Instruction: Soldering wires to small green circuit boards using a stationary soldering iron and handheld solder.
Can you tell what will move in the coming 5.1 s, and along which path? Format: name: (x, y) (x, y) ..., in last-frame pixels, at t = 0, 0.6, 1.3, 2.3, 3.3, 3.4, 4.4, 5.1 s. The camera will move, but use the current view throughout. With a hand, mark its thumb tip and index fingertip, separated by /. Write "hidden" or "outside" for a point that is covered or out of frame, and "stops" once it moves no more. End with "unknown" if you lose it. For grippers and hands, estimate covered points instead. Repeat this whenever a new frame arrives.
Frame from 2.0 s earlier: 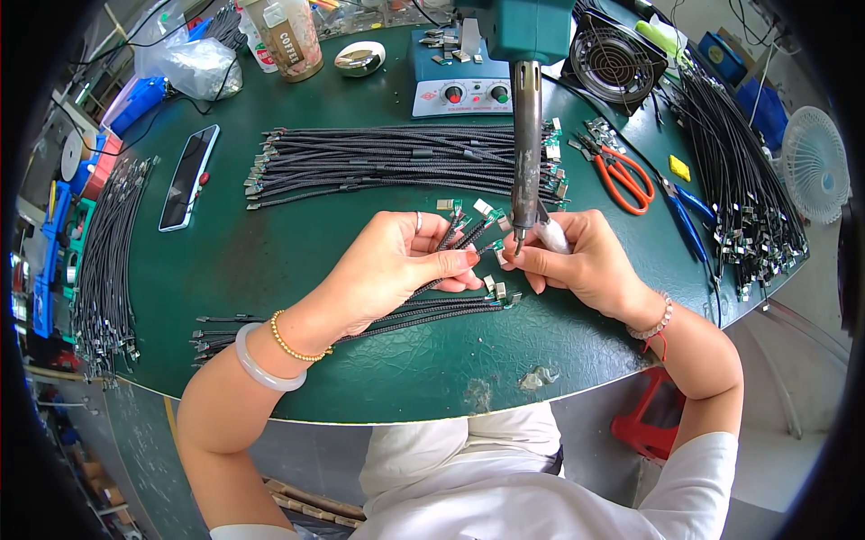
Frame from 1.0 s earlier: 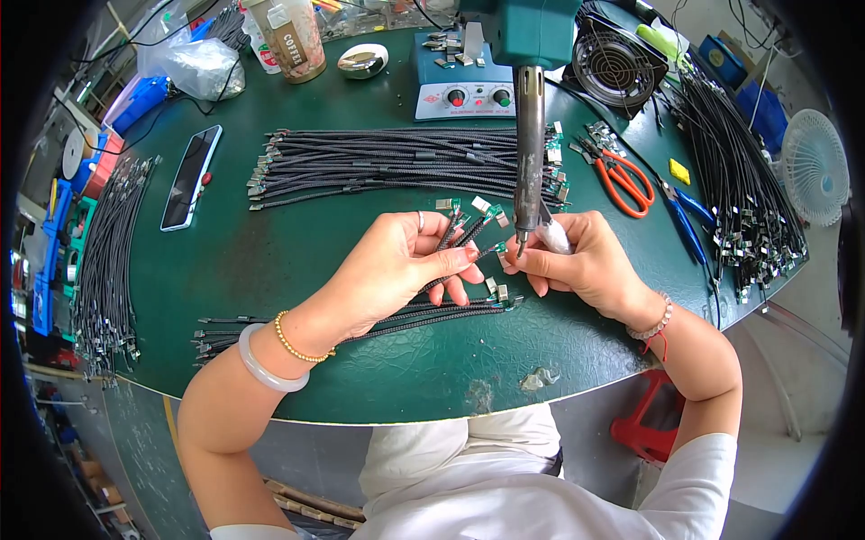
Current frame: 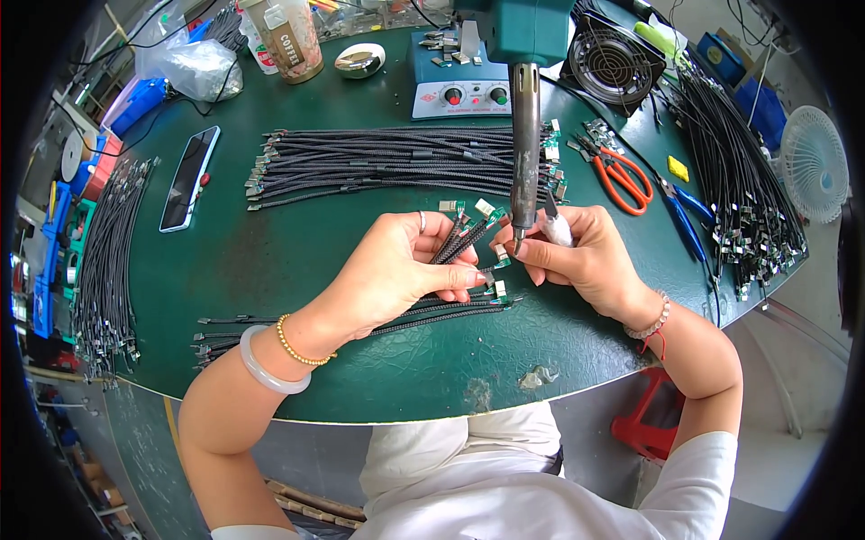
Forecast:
left hand: (481, 274)/(470, 259) (476, 257)/(468, 253) (483, 273)/(477, 261) (490, 270)/(478, 256) (478, 253)/(477, 249) (479, 254)/(479, 250) (485, 274)/(477, 265) (485, 279)/(479, 260)
right hand: (515, 247)/(503, 239) (514, 258)/(510, 263) (523, 245)/(522, 249) (528, 237)/(536, 222) (521, 232)/(516, 242) (520, 237)/(516, 249) (518, 245)/(508, 245) (529, 241)/(523, 253)

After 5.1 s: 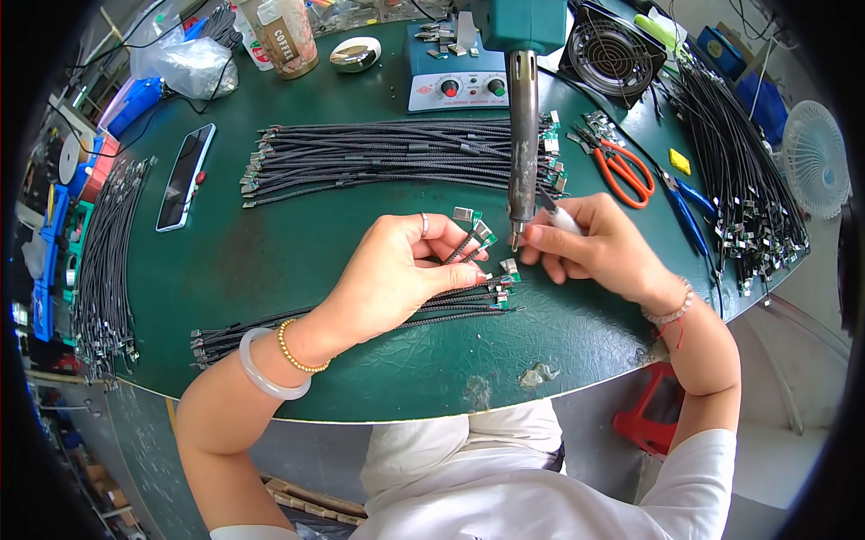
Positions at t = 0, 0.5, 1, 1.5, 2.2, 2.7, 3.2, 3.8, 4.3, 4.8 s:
bunch of black braided cables with green circuit boards: (457, 256) (471, 260) (470, 259) (465, 254) (452, 249) (479, 290) (474, 319) (460, 315) (457, 312) (453, 312)
white-handled craft knife: (562, 220) (565, 232) (564, 231) (567, 234) (588, 236) (620, 237) (637, 241) (637, 241) stops
left hand: (481, 279)/(474, 258) (489, 278)/(487, 255) (488, 279)/(489, 255) (482, 269)/(482, 246) (493, 281)/(483, 256) (502, 287)/(525, 265) (503, 302)/(555, 276) (497, 299)/(549, 278) (493, 295)/(541, 281) (492, 298)/(537, 278)
right hand: (528, 237)/(522, 249) (527, 262)/(528, 260) (525, 255)/(526, 257) (534, 261)/(532, 267) (546, 264)/(540, 268) (578, 271)/(571, 276) (594, 279)/(583, 287) (592, 283)/(583, 291) (588, 281)/(576, 286) (582, 283)/(571, 287)

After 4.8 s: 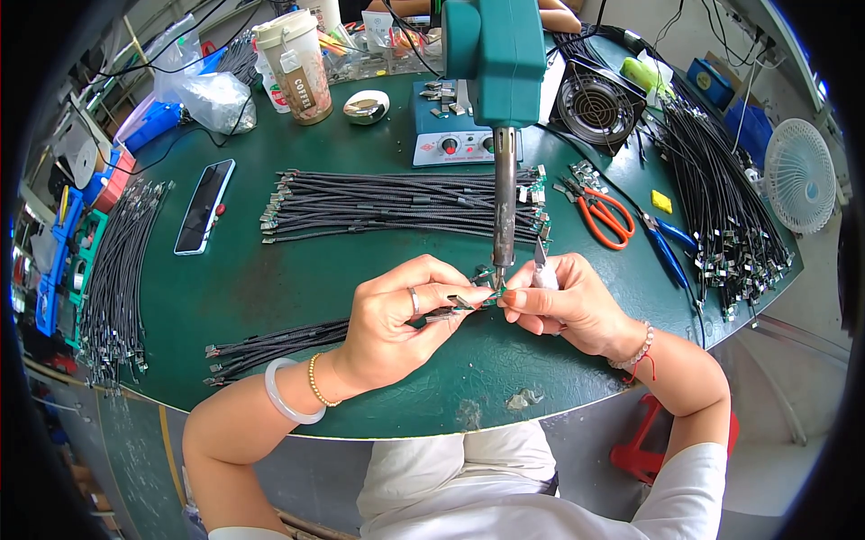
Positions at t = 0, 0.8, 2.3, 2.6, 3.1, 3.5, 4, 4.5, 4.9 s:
left hand: (461, 307)/(482, 295) (457, 307)/(482, 296) (456, 309)/(480, 294) (444, 307)/(476, 294) (435, 310)/(475, 296) (446, 310)/(478, 295) (445, 305)/(479, 294) (439, 305)/(475, 293) (438, 300)/(474, 290)

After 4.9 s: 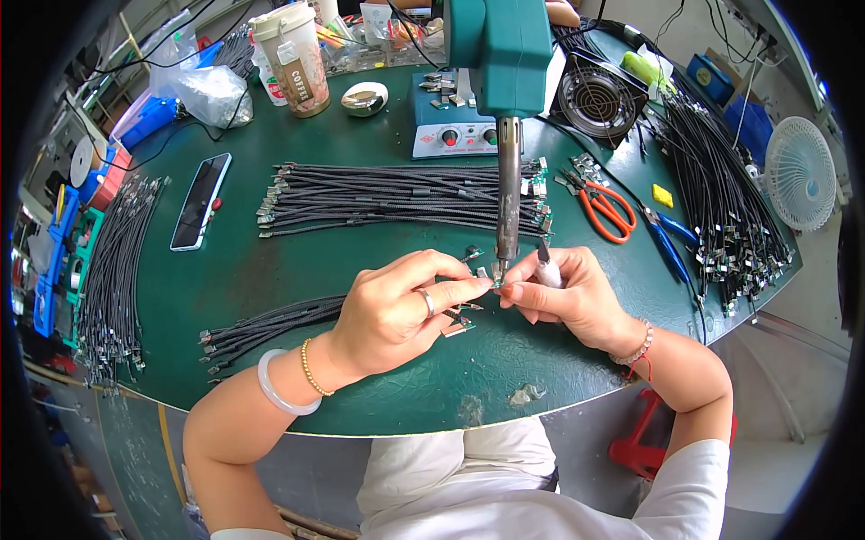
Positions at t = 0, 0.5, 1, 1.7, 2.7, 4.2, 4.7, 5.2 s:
bunch of black braided cables with green circuit boards: (446, 313) (435, 285) (464, 284) (461, 280) (463, 281) (470, 279) (473, 287) (475, 287)
white-handled craft knife: (547, 270) (540, 266) (533, 256) (531, 264) (530, 264) (531, 271) (531, 256) (532, 257)
left hand: (446, 295)/(485, 284) (438, 256)/(444, 247) (472, 294)/(470, 284) (470, 290)/(465, 282) (466, 285)/(464, 275) (474, 289)/(477, 278) (477, 294)/(475, 283) (477, 286)/(479, 286)
right hand: (512, 289)/(508, 290) (505, 288)/(507, 290) (501, 269)/(501, 277) (500, 276)/(493, 261) (499, 277)/(502, 283) (504, 287)/(508, 294) (503, 261)/(504, 272) (505, 266)/(501, 269)

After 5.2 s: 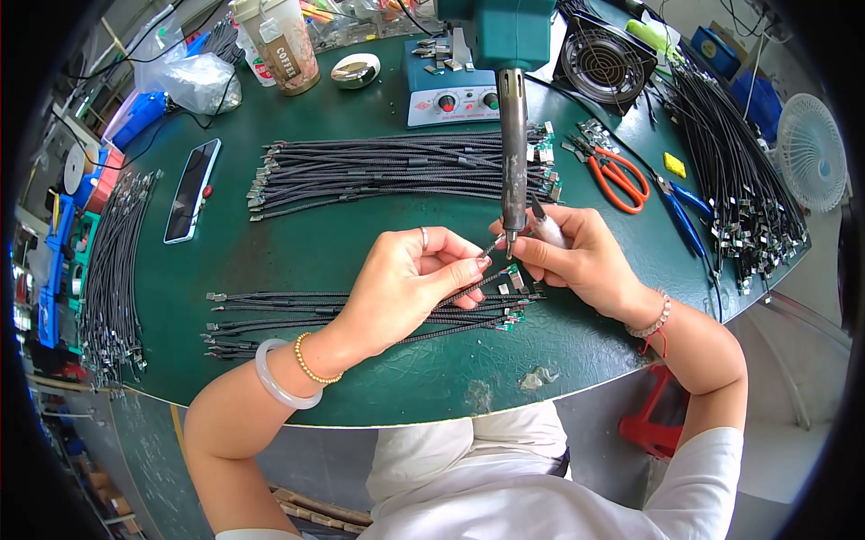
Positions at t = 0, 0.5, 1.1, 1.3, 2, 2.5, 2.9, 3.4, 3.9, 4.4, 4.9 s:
bunch of black braided cables with green circuit boards: (476, 267) (475, 266) (474, 264) (479, 262) (475, 271) (466, 270) (463, 264) (510, 283) (525, 295) (522, 294) (532, 293)
white-handled craft knife: (547, 228) (547, 230) (549, 244) (556, 246) (541, 231) (549, 234) (557, 231) (594, 243) (613, 249) (613, 248) (620, 244)
left hand: (479, 266)/(481, 265) (471, 255)/(479, 258) (477, 265)/(476, 256) (480, 261)/(482, 256) (468, 243)/(478, 245) (465, 241)/(472, 236) (473, 266)/(477, 244) (488, 282)/(533, 255) (488, 292)/(537, 268) (491, 291)/(538, 266) (494, 288)/(542, 268)
right hand: (513, 240)/(508, 244) (511, 246)/(515, 253) (525, 239)/(526, 245) (530, 242)/(536, 243) (514, 241)/(512, 244) (519, 261)/(516, 255) (530, 249)/(521, 256) (566, 257)/(555, 288) (589, 275)/(558, 288) (584, 271)/(558, 287) (593, 267)/(566, 288)

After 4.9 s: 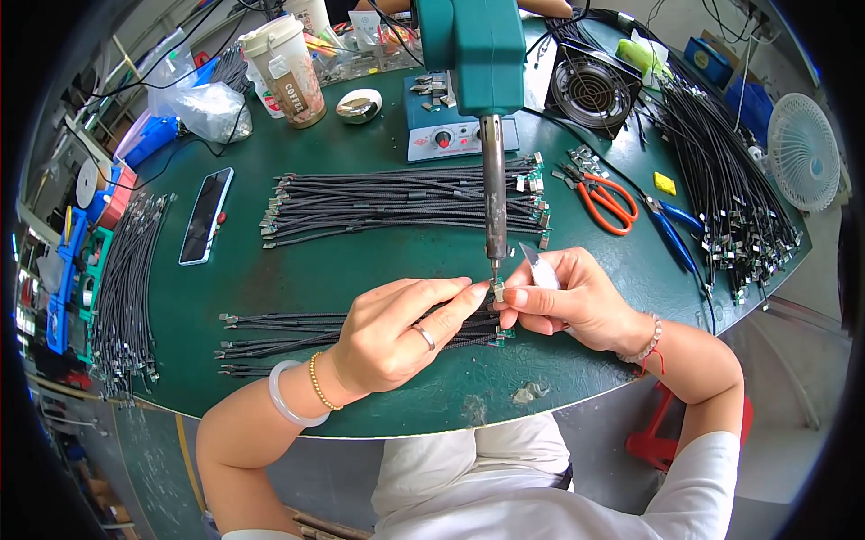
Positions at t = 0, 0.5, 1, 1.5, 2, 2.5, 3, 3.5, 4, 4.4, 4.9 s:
bunch of black braided cables with green circuit boards: (476, 309) (467, 308) (457, 313) (457, 312) (461, 316) (459, 316) (468, 314) (464, 320) (462, 318) stops
white-handled craft knife: (542, 273) (532, 275) stops
left hand: (454, 307)/(480, 292) (446, 307)/(467, 287) (440, 311)/(454, 290) (445, 313)/(459, 289) (446, 316)/(463, 294) (444, 315)/(462, 294) (450, 314)/(471, 293) (448, 318)/(463, 297) stops
right hand: (516, 291)/(503, 306) (507, 293)/(499, 302) (494, 297)/(486, 304) (496, 297)/(491, 306) (501, 300)/(493, 309) (497, 302)/(492, 307) (507, 300)/(499, 309) (502, 305)/(493, 311) (502, 303)/(493, 309) stops

